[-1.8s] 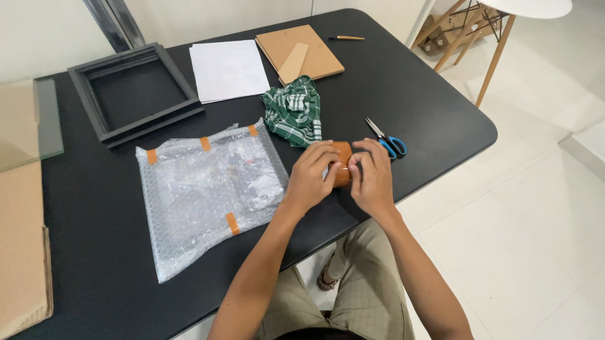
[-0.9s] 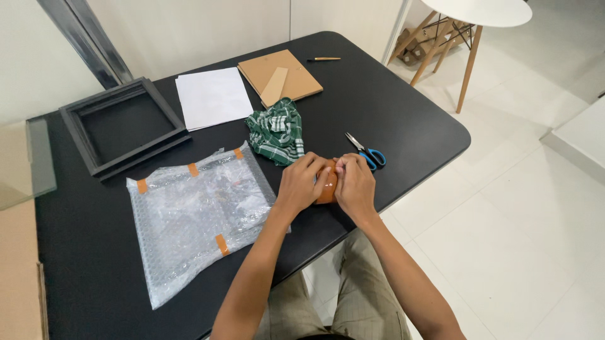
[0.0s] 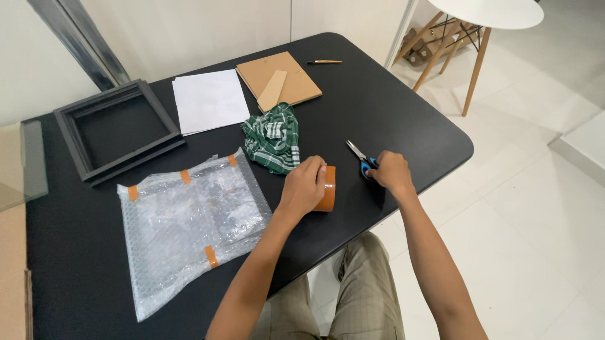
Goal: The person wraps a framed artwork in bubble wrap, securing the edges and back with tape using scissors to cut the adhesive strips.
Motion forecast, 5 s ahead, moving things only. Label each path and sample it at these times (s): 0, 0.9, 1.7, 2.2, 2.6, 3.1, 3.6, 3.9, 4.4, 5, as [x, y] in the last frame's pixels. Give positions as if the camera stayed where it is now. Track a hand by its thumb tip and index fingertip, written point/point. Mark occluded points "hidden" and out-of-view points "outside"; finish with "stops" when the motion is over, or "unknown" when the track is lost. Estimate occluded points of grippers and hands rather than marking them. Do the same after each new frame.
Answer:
brown packing tape roll: [324, 189] [323, 189] [324, 189] [322, 188] [323, 189] [318, 191] [311, 182] stops
blue-handled scissors: [365, 162] [361, 176] [354, 175] [368, 169] [357, 176] [363, 178] stops
strip of brown tape: hidden hidden hidden [323, 165] [321, 165] [343, 164] [305, 173] [305, 180] [293, 186] [277, 195]
left hand: [324, 167]/[325, 170] [324, 186]/[324, 168] [326, 190]/[324, 169] [326, 192]/[323, 166] [325, 190]/[322, 167] [319, 193]/[301, 148] [276, 194]/[271, 171] [258, 189]/[261, 190] [260, 197]/[259, 195] [234, 212]/[238, 229]
right hand: [368, 173]/[379, 165] [368, 187]/[360, 177] [365, 182]/[356, 178] [376, 178]/[377, 167] [349, 161]/[348, 155] [328, 190]/[348, 171] [302, 194]/[312, 168] [312, 193]/[311, 182] [301, 187]/[298, 186] [276, 200]/[280, 192]

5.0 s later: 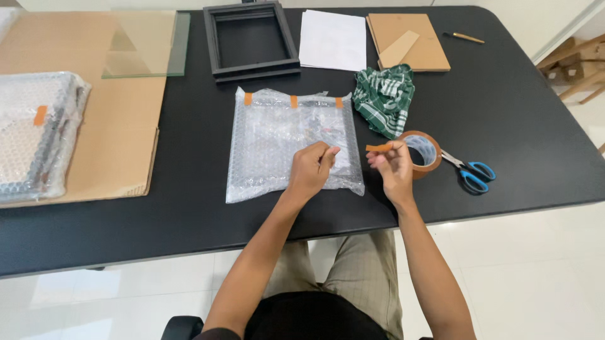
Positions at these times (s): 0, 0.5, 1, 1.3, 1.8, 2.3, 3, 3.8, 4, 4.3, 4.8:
strip of brown tape: [379, 148] [364, 161] [371, 148] [356, 176] [353, 172] [352, 170] [349, 174] [358, 169] stops
left hand: [338, 146]/[332, 164] [344, 184]/[340, 174] [352, 173]/[346, 175] [348, 173]/[343, 180] [346, 172]/[343, 178] [348, 181]/[343, 176] [348, 184]/[344, 174] [405, 222]/[424, 145] [425, 212]/[440, 142] [420, 175]/[423, 154] [421, 159]/[425, 154]
right hand: [378, 153]/[382, 147] [358, 182]/[368, 162] [370, 167]/[377, 148] [358, 180]/[363, 178] [357, 177]/[361, 174] [357, 176]/[360, 171] [355, 164]/[360, 163] [400, 201]/[390, 195] [416, 185]/[412, 187] [471, 175]/[450, 191] [416, 170]/[455, 135]

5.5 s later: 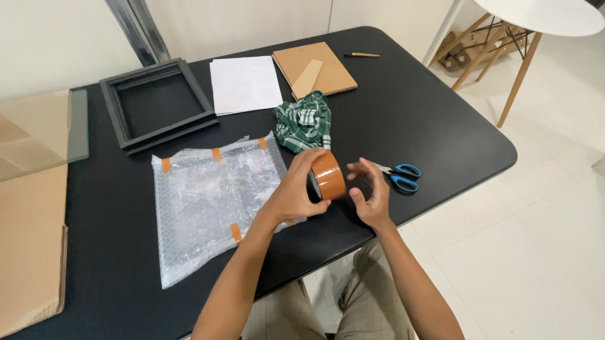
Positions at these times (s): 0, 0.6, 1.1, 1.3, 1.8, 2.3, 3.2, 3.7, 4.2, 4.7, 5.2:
brown packing tape roll: [326, 177] [334, 178] [337, 172] [339, 172] [344, 173] stops
left hand: [331, 206]/[327, 150] [329, 204]/[334, 164] [330, 195]/[338, 166] [330, 194]/[338, 170] [332, 186]/[334, 177] [337, 182]/[337, 172] [336, 180]/[336, 172] [337, 180]/[336, 171] [336, 172]/[333, 170] [339, 173]/[328, 173] [338, 173]/[334, 172]
right hand: [352, 187]/[361, 158] [345, 186]/[347, 181] [348, 183]/[358, 173] [350, 182]/[359, 170] [354, 180]/[363, 166] stops

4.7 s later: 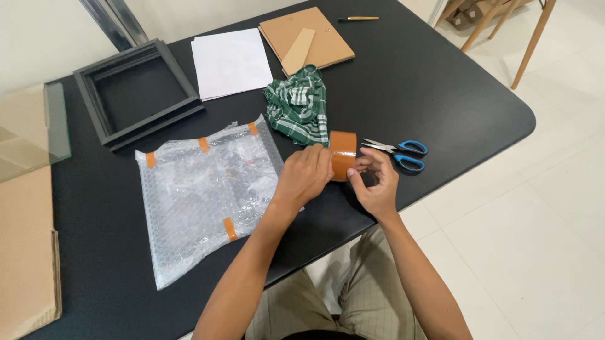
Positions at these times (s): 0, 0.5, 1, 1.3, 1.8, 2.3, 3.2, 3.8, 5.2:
brown packing tape roll: [342, 156] [341, 158] [341, 157] [338, 161] [337, 165] [334, 168] [336, 171] [336, 169] [342, 174]
blue-handled scissors: [398, 152] [398, 152] [398, 152] [398, 152] [398, 152] [398, 152] [398, 152] [396, 151] [379, 158]
left hand: [335, 160]/[323, 161] [333, 161]/[329, 160] [330, 157]/[326, 160] [332, 161]/[328, 166] [333, 164]/[330, 160] [334, 163]/[336, 161] [329, 151]/[328, 149] [343, 150]/[341, 145] [350, 176]/[344, 153]
right hand: [349, 168]/[362, 148] [349, 169]/[361, 150] [349, 168]/[360, 149] [350, 167]/[348, 153] [342, 163]/[343, 166] [336, 162]/[339, 160] [346, 149]/[345, 151] [415, 163]/[411, 150] [394, 170]/[381, 156]

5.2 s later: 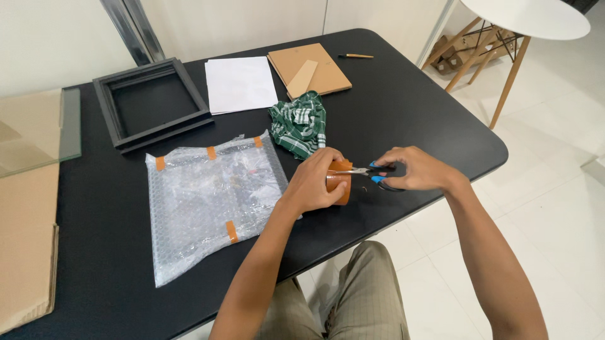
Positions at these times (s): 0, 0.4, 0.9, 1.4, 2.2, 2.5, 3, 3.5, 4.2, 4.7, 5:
brown packing tape roll: [338, 182] [339, 182] [339, 183] [336, 185] [356, 171] [350, 178] stops
blue-handled scissors: [371, 172] [369, 170] [375, 170] [387, 173] [398, 176] stops
strip of brown tape: hidden hidden hidden [340, 165] [330, 153] [314, 166] [215, 205] [164, 246] [174, 249] [170, 250] [168, 255]
left hand: [345, 185]/[340, 164] [346, 186]/[340, 165] [345, 187]/[340, 164] [330, 174]/[342, 164] [318, 178]/[332, 152] [303, 190]/[317, 163] [210, 257]/[194, 239] [163, 270]/[160, 268] [161, 256]/[164, 261] [157, 254]/[161, 258] [157, 252]/[160, 258]
right hand: [383, 183]/[372, 170] [381, 179]/[372, 171] [388, 182]/[380, 169] [395, 169]/[391, 159] [346, 186]/[349, 177] [319, 167]/[322, 160] [223, 231]/[222, 201] [187, 259]/[167, 244] [173, 248]/[178, 239] [171, 258]/[175, 244] [169, 250]/[173, 246]

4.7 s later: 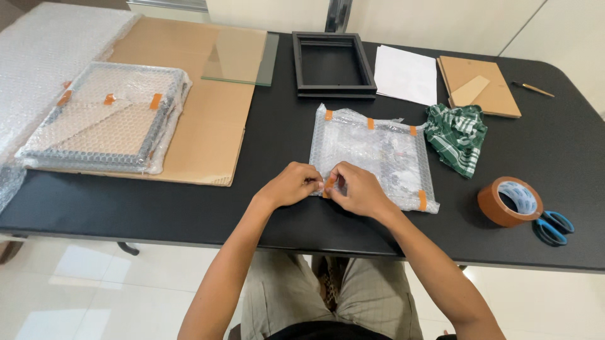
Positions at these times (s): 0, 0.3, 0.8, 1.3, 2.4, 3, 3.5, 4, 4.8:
bubble-wrapped framed artwork: [372, 159] [371, 158] [371, 158] [371, 158] [372, 159] [372, 160] [369, 159] [370, 157] [365, 129]
strip of brown tape: [423, 200] [423, 200] [423, 200] [423, 200] [423, 200] [423, 200] [425, 200] [428, 199] [408, 176]
strip of brown tape: [329, 186] [327, 189] [330, 187] [331, 185] [326, 188] [329, 191] [329, 188] [326, 185] [310, 178]
left hand: [320, 184]/[321, 189] [321, 183]/[320, 189] [320, 184]/[318, 189] [320, 183]/[318, 190] [323, 189]/[319, 190] [326, 190]/[325, 183] [331, 186]/[329, 184] [320, 158]/[316, 154] [302, 159]/[298, 138]
right hand: [327, 193]/[334, 184] [330, 186]/[334, 185] [332, 184]/[337, 184] [331, 188]/[336, 183] [327, 184]/[330, 179] [328, 179]/[333, 179] [386, 155]/[395, 156] [417, 164]/[423, 160] [416, 135]/[430, 118]

